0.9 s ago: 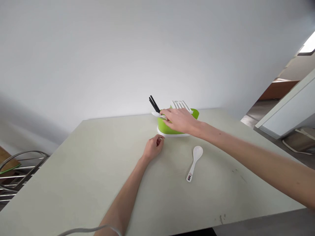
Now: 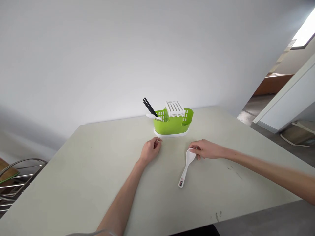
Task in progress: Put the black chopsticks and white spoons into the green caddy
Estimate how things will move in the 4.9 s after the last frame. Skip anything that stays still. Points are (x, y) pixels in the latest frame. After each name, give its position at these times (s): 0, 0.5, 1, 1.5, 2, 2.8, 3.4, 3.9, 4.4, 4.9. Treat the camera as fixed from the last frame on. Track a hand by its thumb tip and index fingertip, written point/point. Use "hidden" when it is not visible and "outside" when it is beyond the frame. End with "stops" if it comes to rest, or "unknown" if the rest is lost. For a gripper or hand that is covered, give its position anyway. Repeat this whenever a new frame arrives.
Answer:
green utensil caddy: (173, 122) (173, 122) (173, 122) (173, 122) (173, 122) (172, 122) (184, 117) (196, 115) (205, 112) (209, 110)
white spoon: (187, 167) (179, 107) (166, 109) (164, 117) (210, 107) stops
right hand: (189, 150)/(191, 155) (191, 96)/(189, 99) (172, 101)/(170, 104) (171, 113)/(167, 118) (169, 122)/(164, 118) (180, 123)/(173, 109) (194, 119)/(190, 104) (207, 116)/(205, 102) (214, 115)/(216, 101) (188, 141)/(189, 131)

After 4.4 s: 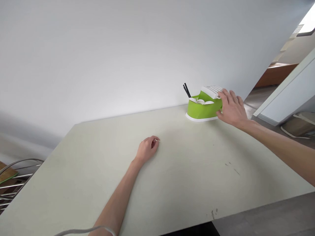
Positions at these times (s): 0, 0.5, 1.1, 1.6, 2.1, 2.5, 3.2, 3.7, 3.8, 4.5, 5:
right hand: (216, 109)/(219, 93) (189, 136)/(190, 126) (177, 139)/(172, 133) (177, 140)/(172, 134) (177, 140)/(173, 134) (177, 141)/(172, 134) (177, 141)/(172, 134) (177, 141)/(171, 134) (177, 141)/(171, 134) (188, 130)/(185, 128) (214, 124)/(212, 122)

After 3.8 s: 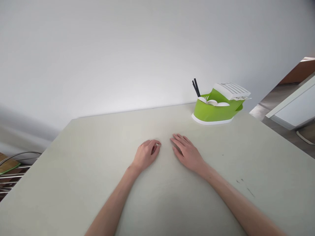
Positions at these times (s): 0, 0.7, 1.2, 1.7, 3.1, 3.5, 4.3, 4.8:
green utensil caddy: (219, 107) (219, 107) (219, 107) (216, 107) (166, 125) (163, 126) (167, 127) (168, 128)
left hand: (159, 146)/(160, 146) (157, 146)/(160, 146) (157, 146)/(160, 146) (157, 146)/(160, 146) (133, 133)/(139, 131) (134, 132)/(140, 128) (116, 129)/(128, 127) (105, 84)/(120, 92)
right hand: (175, 147)/(169, 139) (188, 136)/(185, 134) (219, 131)/(218, 127) (220, 130)/(219, 128) (174, 146)/(174, 147) stops

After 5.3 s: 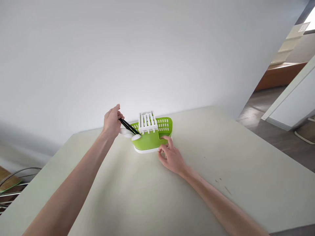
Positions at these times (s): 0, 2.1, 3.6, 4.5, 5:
bunch of black chopsticks: (127, 125) (97, 179) (75, 184) (82, 195) (79, 197)
left hand: (122, 105)/(118, 109) (104, 157)/(92, 177) (102, 146)/(94, 166) (102, 165)/(96, 173) (98, 168)/(95, 174)

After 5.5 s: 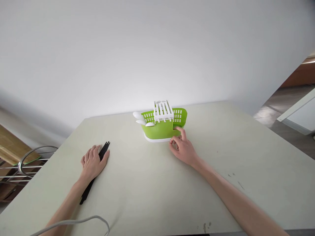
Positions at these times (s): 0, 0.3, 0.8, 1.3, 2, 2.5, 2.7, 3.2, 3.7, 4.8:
white spoon: (141, 122) (141, 122) (141, 122) (141, 122) (145, 119) (149, 116) (147, 117) (109, 113) (115, 161) (113, 171)
white spoon: (150, 124) (150, 124) (150, 124) (150, 124) (147, 119) (129, 121) (122, 121) (103, 123) (102, 167) (103, 176)
left hand: (107, 151)/(102, 146) (105, 151)/(102, 145) (101, 152)/(99, 146) (135, 136)/(129, 123) (149, 120)/(147, 119) (148, 115)/(145, 118) (141, 112)/(140, 115) (96, 111)/(101, 119) (116, 145)/(108, 154) (115, 149)/(114, 148)

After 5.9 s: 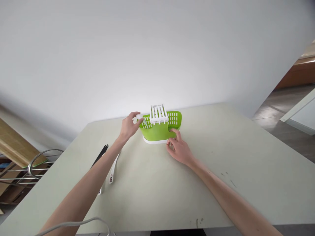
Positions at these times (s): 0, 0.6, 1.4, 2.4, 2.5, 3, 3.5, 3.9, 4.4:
green utensil caddy: (159, 127) (159, 127) (159, 127) (159, 127) (159, 127) (159, 127) (159, 128) (153, 126) (131, 126)
white spoon: (140, 119) (143, 121) (120, 159) (108, 188) stops
left hand: (142, 118)/(141, 114) (148, 121)/(144, 117) (129, 138)/(128, 135) (127, 160)/(128, 156) (127, 161)/(128, 156) (132, 147)/(130, 134) (162, 130)/(161, 115) (157, 127)/(152, 114) (129, 125)/(123, 116)

